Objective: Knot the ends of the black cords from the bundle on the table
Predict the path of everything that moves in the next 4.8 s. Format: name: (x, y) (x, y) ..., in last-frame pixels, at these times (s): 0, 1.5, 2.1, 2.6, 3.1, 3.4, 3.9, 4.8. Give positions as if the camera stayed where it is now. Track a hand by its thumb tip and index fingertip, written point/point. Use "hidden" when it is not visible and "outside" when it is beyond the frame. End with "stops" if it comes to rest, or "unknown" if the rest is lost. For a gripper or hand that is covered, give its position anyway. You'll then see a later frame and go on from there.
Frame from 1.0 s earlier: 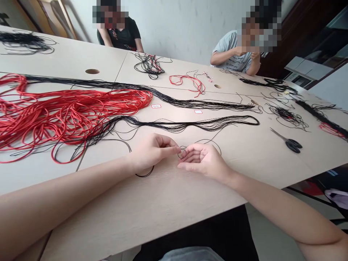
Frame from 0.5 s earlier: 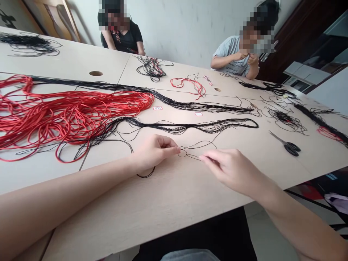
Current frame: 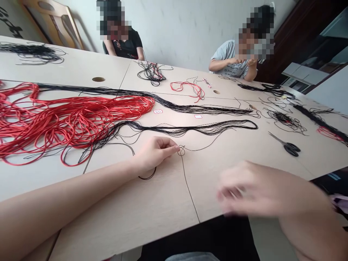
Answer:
thin black cord: (181, 151) (182, 153) (183, 161) (177, 150) (176, 150) (175, 149) (180, 154) (184, 154)
left hand: (181, 148)/(177, 154) (184, 152)/(180, 157) (184, 166)/(180, 169) (180, 147)/(178, 153) (177, 145)/(175, 150) (174, 142)/(174, 148) (183, 150)/(181, 156) (184, 154)/(182, 158)
right hand: (218, 206)/(226, 210) (189, 146)/(188, 148) (195, 139)/(192, 142) (180, 161)/(188, 163) (178, 170)/(183, 176) (181, 172)/(188, 177) (183, 156)/(184, 148) (189, 156)/(187, 156)

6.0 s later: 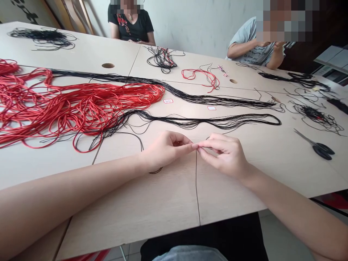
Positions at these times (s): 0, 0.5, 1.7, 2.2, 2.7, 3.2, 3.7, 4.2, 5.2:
left hand: (199, 147)/(195, 153) (198, 152)/(193, 155) (195, 139)/(189, 146) (196, 149)/(192, 153) (195, 149)/(191, 153) (196, 140)/(191, 148) (198, 143)/(191, 151) (193, 146)/(191, 149) (197, 149)/(195, 153)
right hand: (202, 149)/(197, 149) (201, 149)/(195, 149) (200, 152)/(204, 157) (198, 152)/(196, 153) (200, 148)/(200, 150) (193, 158)/(200, 167) (204, 146)/(200, 135) (201, 149)/(199, 148) (200, 152)/(197, 152)

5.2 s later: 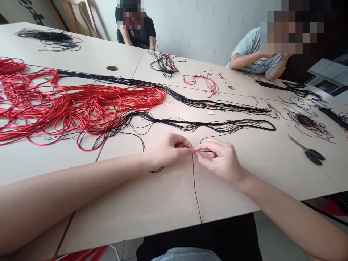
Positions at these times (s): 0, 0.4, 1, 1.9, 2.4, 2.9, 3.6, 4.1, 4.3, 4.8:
thin black cord: (194, 152) (193, 146) (193, 146) (189, 146) (188, 146) (188, 147) (188, 145) (190, 151) (192, 150) (193, 147)
left hand: (196, 150)/(194, 154) (194, 147)/(193, 150) (195, 145)/(192, 149) (192, 143)/(187, 149) (191, 143)/(187, 150) (191, 143)/(187, 150) (190, 142)/(188, 148) (188, 150)/(188, 154) (188, 150)/(190, 153) (189, 147)/(194, 151)
right hand: (199, 153)/(197, 154) (195, 156)/(195, 157) (198, 154)/(197, 157) (215, 107)/(211, 105) (215, 95)/(216, 94) unknown

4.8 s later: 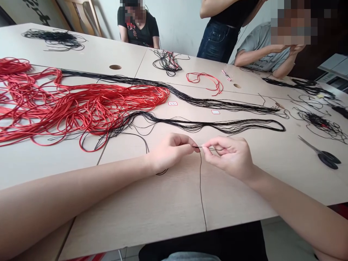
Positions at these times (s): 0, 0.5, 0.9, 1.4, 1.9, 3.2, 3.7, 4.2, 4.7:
thin black cord: (198, 149) (196, 153) (195, 155) (194, 144) (195, 147) (201, 147) (199, 148) (199, 149) (197, 155)
left hand: (194, 149)/(200, 153) (194, 152)/(197, 158) (192, 153)/(189, 159) (193, 138)/(193, 145) (191, 147)/(192, 155) (194, 145)/(197, 154) (196, 148)/(197, 153) (196, 149)/(197, 153) (191, 152)/(192, 157)
right hand: (206, 151)/(204, 153) (203, 155)/(201, 158) (202, 158)/(205, 166) (197, 153)/(194, 162) (199, 144)/(225, 151) (205, 148)/(206, 152) (205, 149)/(201, 148) (203, 150)/(202, 155) (204, 159)/(205, 169)

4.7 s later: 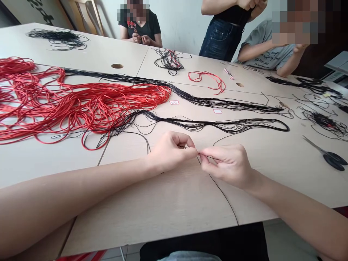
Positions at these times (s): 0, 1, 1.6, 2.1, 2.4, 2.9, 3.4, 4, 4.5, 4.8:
thin black cord: (198, 154) (199, 148) (198, 147) (200, 147) (200, 149) (202, 146) (199, 151) (194, 148) (194, 152) (192, 143)
left hand: (192, 151)/(194, 156) (196, 149)/(197, 156) (197, 149)/(195, 150) (197, 147)/(196, 150) (197, 149)/(197, 152) (198, 146)/(197, 149) (199, 150)/(196, 157) (192, 149)/(189, 155) (189, 151)/(187, 158) (190, 142)/(187, 149)
right hand: (205, 158)/(206, 168) (199, 151)/(198, 158) (200, 148)/(201, 154) (202, 145)/(201, 154) (203, 149)/(205, 157) (208, 145)/(207, 154) (201, 151)/(203, 158) (194, 147)/(216, 156) (194, 151)/(211, 160) (201, 140)/(211, 145)

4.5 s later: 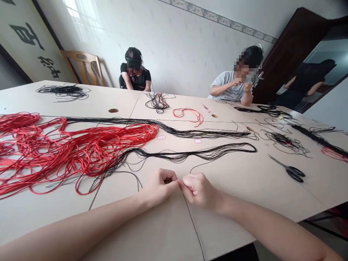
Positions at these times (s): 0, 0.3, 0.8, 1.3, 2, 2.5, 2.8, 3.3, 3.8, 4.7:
thin black cord: (180, 185) (178, 177) (174, 169) (170, 168) (171, 158) (171, 152) (174, 151) (177, 147) (179, 147) (180, 150)
left hand: (176, 184)/(175, 191) (176, 176)/(174, 183) (172, 169)/(171, 173) (166, 169)/(167, 171) (168, 155)/(168, 158) (170, 147)/(169, 150) (172, 145)/(171, 149) (175, 145)/(174, 149) (179, 149)/(176, 155) (175, 153)/(173, 156)
right hand: (180, 184)/(194, 191) (185, 173)/(193, 177) (188, 191)/(178, 184) (214, 145)/(217, 154) (235, 135)/(244, 140) (237, 141)/(244, 142) (233, 139)/(239, 141) (185, 152)/(180, 153) (185, 139)/(180, 145) (187, 147)/(195, 156)

